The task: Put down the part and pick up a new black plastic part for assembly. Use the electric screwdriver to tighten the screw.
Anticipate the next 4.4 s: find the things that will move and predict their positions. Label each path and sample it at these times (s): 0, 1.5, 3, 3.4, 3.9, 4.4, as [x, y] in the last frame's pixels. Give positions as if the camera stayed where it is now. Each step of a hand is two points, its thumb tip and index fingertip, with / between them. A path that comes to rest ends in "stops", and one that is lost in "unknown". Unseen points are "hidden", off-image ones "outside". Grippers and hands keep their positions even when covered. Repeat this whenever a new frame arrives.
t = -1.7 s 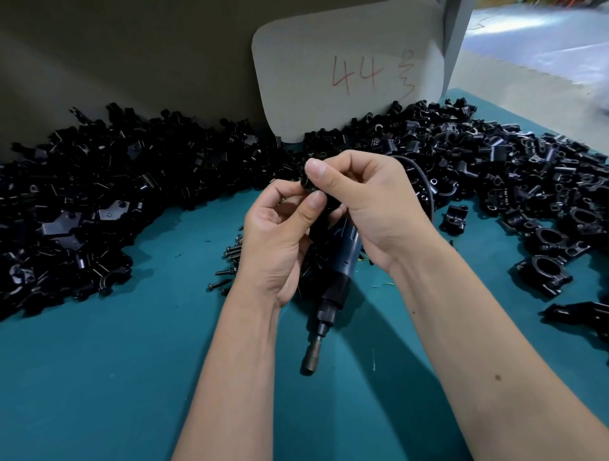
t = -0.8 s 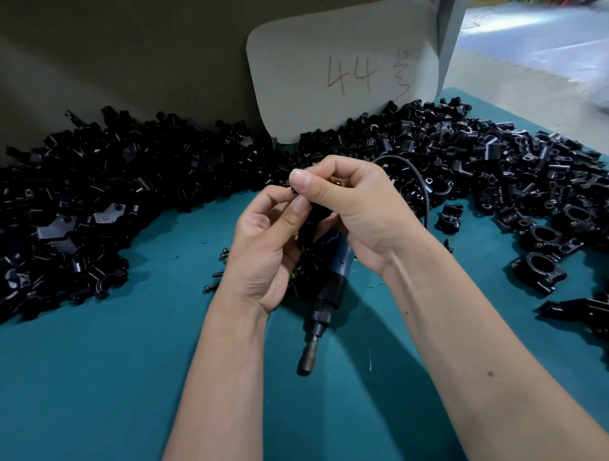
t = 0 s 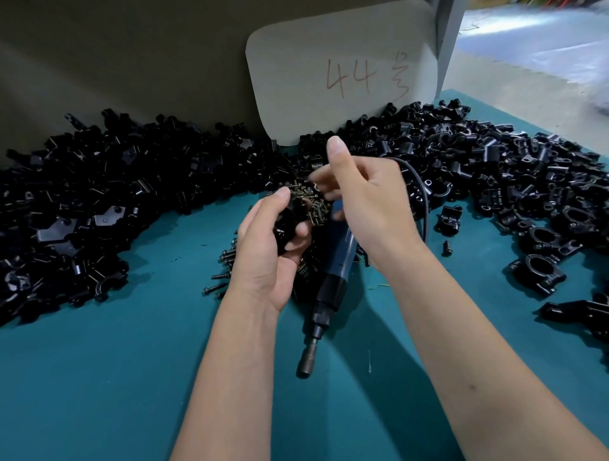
blue electric screwdriver: [339, 249] [463, 156] [450, 155] [445, 155] [449, 149] hidden
black plastic part: [290, 221] [309, 238] [313, 247] [313, 246] [318, 243] hidden
left hand: [290, 191]/[297, 201] [320, 233]/[305, 244] [324, 238]/[308, 245] [324, 237]/[310, 244] [328, 235]/[315, 246] unknown
right hand: [333, 142]/[319, 190] [484, 72]/[481, 102] [455, 90]/[459, 112] [453, 88]/[456, 114] [457, 74]/[464, 106] unknown

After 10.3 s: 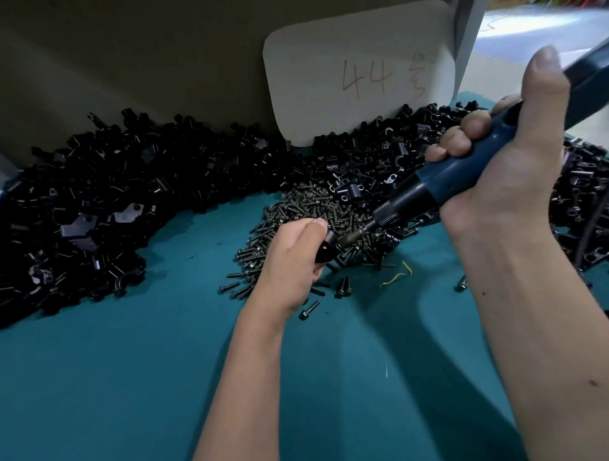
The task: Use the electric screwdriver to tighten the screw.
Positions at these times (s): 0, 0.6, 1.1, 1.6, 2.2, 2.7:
blue electric screwdriver: hidden [479, 153] [469, 161] [461, 167] [359, 212] [389, 174]
black plastic part: hidden [330, 249] [327, 248] [284, 227] [311, 221] [427, 209]

